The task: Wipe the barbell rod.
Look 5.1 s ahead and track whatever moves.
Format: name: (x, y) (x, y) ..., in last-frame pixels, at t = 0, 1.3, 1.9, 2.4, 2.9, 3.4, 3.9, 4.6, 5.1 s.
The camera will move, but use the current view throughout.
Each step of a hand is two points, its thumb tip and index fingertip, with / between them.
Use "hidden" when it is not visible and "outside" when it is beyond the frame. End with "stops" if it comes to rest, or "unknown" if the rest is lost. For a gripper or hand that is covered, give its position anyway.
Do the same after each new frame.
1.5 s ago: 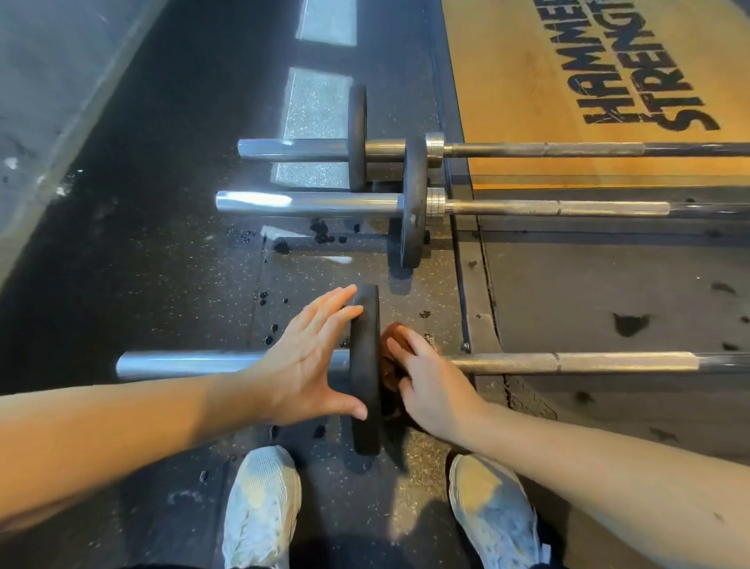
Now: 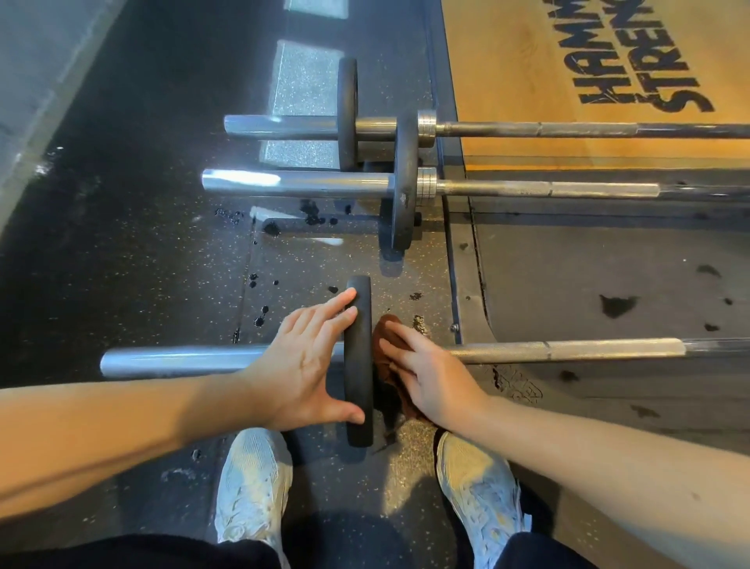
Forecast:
reddish-brown cloth: (391, 358) (435, 363) (406, 359) hidden hidden hidden hidden (341, 301) (349, 300)
black weight plate: (359, 360) (359, 360) (359, 360) (332, 296) (326, 292) (287, 299) (241, 310) (252, 320) (252, 320)
steel barbell: (463, 354) (463, 354) (463, 354) (410, 301) (421, 297) (395, 301) (385, 316) (369, 304) (369, 304)
left hand: (365, 420)/(355, 312) (330, 290)/(346, 235) (242, 308)/(268, 260) (241, 326)/(258, 283) (242, 314)/(261, 288) (241, 322)/(260, 294) (233, 336)/(247, 302) (273, 350)/(303, 252) (276, 347)/(307, 253)
right hand: (395, 367)/(379, 344) (385, 323)/(397, 335) (316, 315)/(396, 294) (321, 314)/(366, 287) (327, 313)/(350, 243) (291, 293)/(318, 235) (238, 309)/(272, 252) (310, 330)/(319, 295) (335, 343)/(345, 296)

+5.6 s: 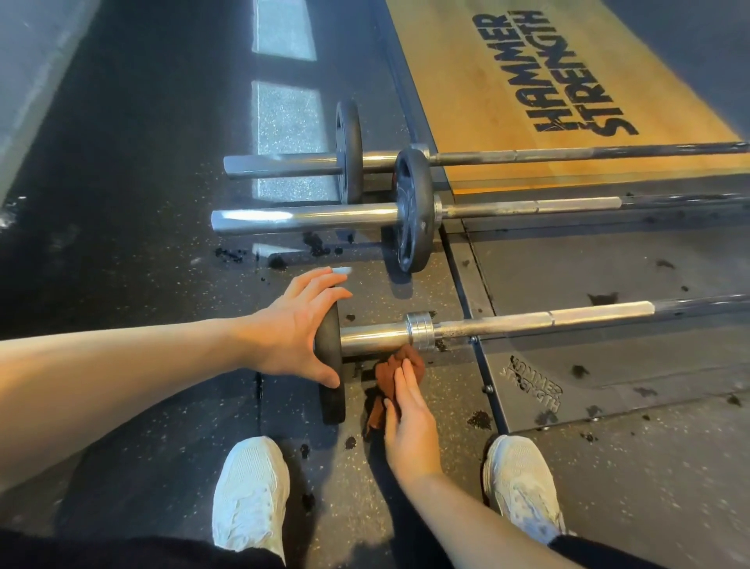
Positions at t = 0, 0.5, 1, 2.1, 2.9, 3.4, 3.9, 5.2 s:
reddish-brown cloth: (396, 375) (381, 326) (390, 348) (387, 330) (378, 351) (371, 352) (368, 347) (378, 334)
black weight plate: (329, 350) (330, 357) (329, 362) (329, 342) (327, 338) (328, 338) (329, 331) (329, 339)
left hand: (342, 381)/(350, 288) (346, 398)/(351, 301) (349, 422)/(355, 322) (339, 364)/(351, 284) (338, 358)/(353, 279) (340, 362)/(352, 284) (341, 352)/(351, 277) (340, 358)/(352, 282)
right hand: (387, 403)/(400, 360) (379, 337)/(369, 327) (368, 327)/(363, 331) (399, 381)/(382, 343) (386, 342)/(404, 344) (385, 332)/(388, 338) (382, 330)/(383, 330) (387, 338)/(383, 308)

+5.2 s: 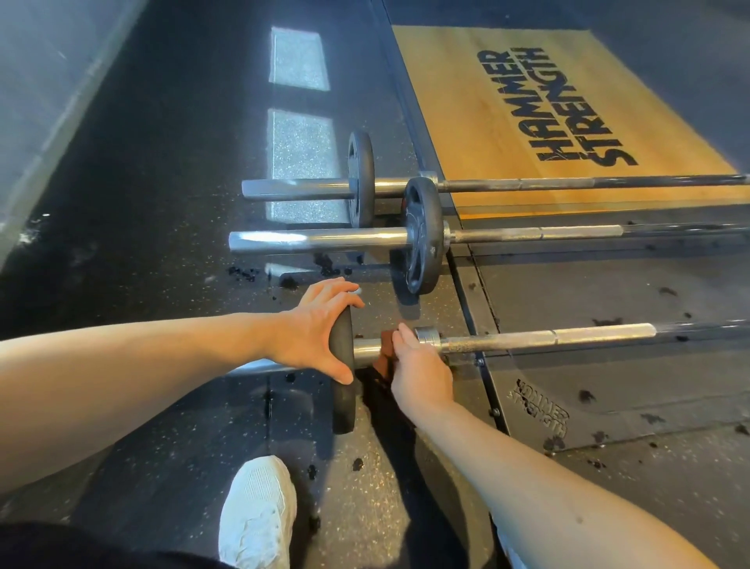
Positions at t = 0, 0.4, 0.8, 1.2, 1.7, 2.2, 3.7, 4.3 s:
reddish-brown cloth: (388, 354) (411, 369) (397, 376) (383, 383) (364, 393) (376, 384) (346, 379) (353, 381)
black weight plate: (342, 359) (335, 364) (325, 372) (323, 354) (324, 352) (324, 351) (319, 355) (329, 352)
steel barbell: (475, 343) (475, 343) (453, 352) (467, 342) (466, 340) (485, 341) (484, 342) (472, 339)
left hand: (353, 378)/(365, 303) (353, 365)/(353, 286) (283, 380)/(297, 305) (264, 379)/(294, 333) (272, 370)/(302, 337) (273, 369)/(303, 337) (272, 371)/(303, 338) (272, 369)/(309, 333)
right hand: (397, 358)/(394, 329) (409, 342)/(393, 334) (317, 359)/(334, 278) (299, 378)/(320, 292) (301, 359)/(309, 294) (296, 366)/(308, 298) (298, 347)/(308, 275) (316, 325)/(324, 269)

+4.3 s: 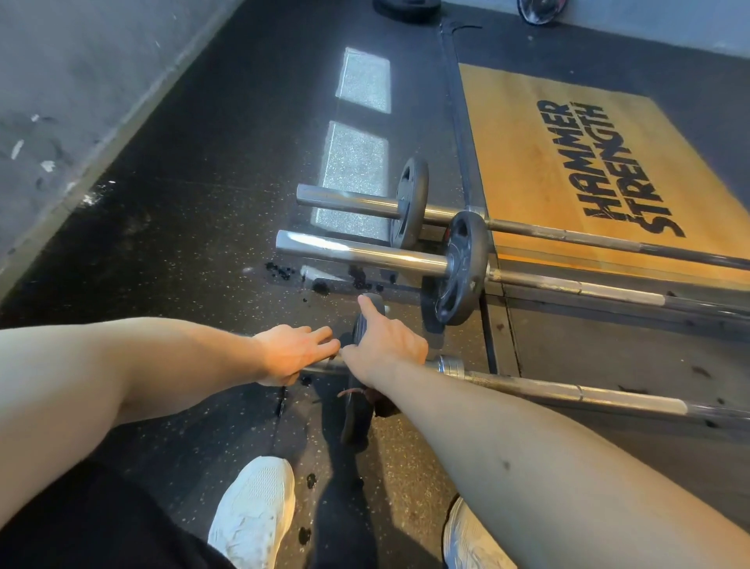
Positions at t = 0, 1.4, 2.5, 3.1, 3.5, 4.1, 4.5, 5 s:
reddish-brown cloth: (377, 401) (398, 320) (361, 351) (297, 342) (347, 345) (369, 349) (214, 330) (346, 344)
black weight plate: (362, 368) (436, 377) stops
steel barbell: (498, 382) (521, 396) (484, 386) stops
left hand: (296, 371)/(338, 343) (251, 368)/(249, 332) (223, 341)/(212, 334) (224, 342)/(213, 329) (224, 340)/(215, 327) (202, 349)/(201, 343) (198, 342)/(201, 349) (204, 341)/(200, 343)
right hand: (351, 339)/(369, 286) (378, 327)/(388, 312) (367, 381)/(370, 327) (315, 376)/(302, 343) (335, 376)/(347, 335) (370, 364)/(371, 352) (215, 353)/(213, 338) (348, 374)/(349, 357)

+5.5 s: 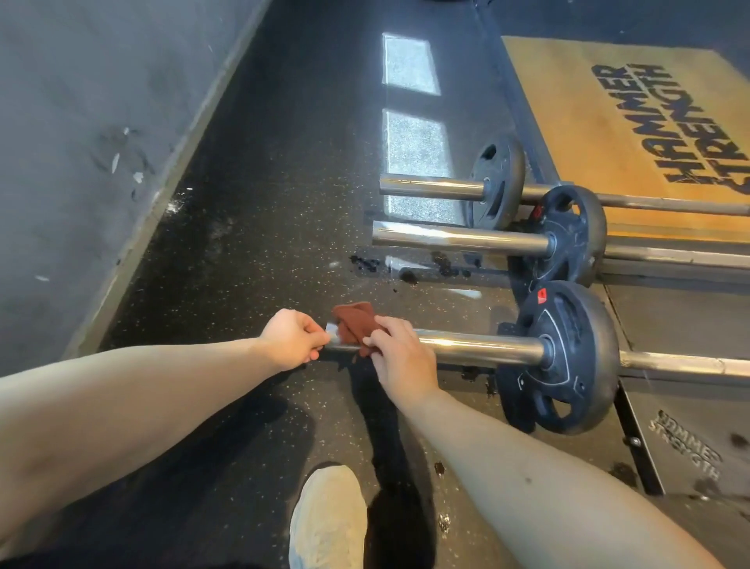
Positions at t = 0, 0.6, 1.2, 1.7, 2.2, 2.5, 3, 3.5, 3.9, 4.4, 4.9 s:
reddish-brown cloth: (356, 325) (389, 325) (489, 336) (383, 325) (398, 391) (425, 362) (507, 329) (488, 339) (486, 337) (472, 351) (415, 337)
left hand: (320, 338)/(320, 346) (324, 335)/(324, 337) (326, 335)/(325, 338) (355, 341)/(364, 290) (395, 368)/(395, 360) (420, 330)/(414, 337) (487, 307)/(487, 309) (495, 314)/(476, 309) (475, 341)/(484, 311) (465, 333)/(465, 333) (336, 318)/(323, 317)
right hand: (372, 354)/(365, 345) (395, 356)/(391, 343) (498, 369)/(493, 363) (377, 343)/(384, 309) (398, 373)/(402, 357) (450, 365)/(448, 355) (519, 314)/(513, 314) (509, 341)/(524, 304) (513, 332)/(502, 323) (472, 363)/(496, 321) (384, 350)/(383, 310)

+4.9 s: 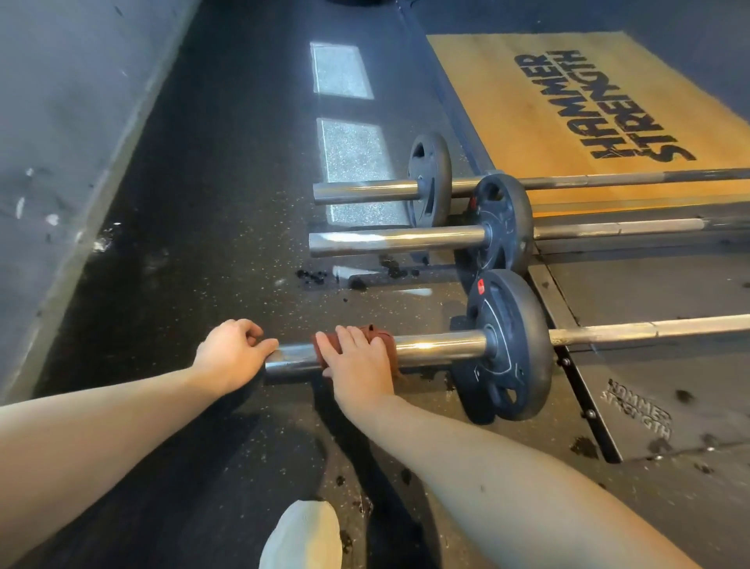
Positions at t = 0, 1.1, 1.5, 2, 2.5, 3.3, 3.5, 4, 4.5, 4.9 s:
reddish-brown cloth: (357, 348) (431, 346) (305, 352) (420, 350) (418, 349) (423, 348) (426, 350) (380, 342) (316, 348) (349, 348)
left hand: (273, 342)/(261, 343) (263, 352)/(266, 358) (255, 352)/(262, 359) (294, 380)/(287, 347) (288, 363)/(286, 350) (289, 332)/(287, 364) (293, 334)/(290, 374) (271, 351)/(282, 340) (267, 351)/(276, 340) (262, 352)/(272, 340)
right hand: (327, 368)/(321, 326) (422, 361)/(415, 321) (294, 369)/(272, 328) (410, 348)/(400, 320) (411, 348)/(403, 320) (403, 349)/(406, 314) (408, 354)/(404, 322) (378, 379)/(355, 346) (306, 385)/(286, 352) (323, 368)/(315, 340)

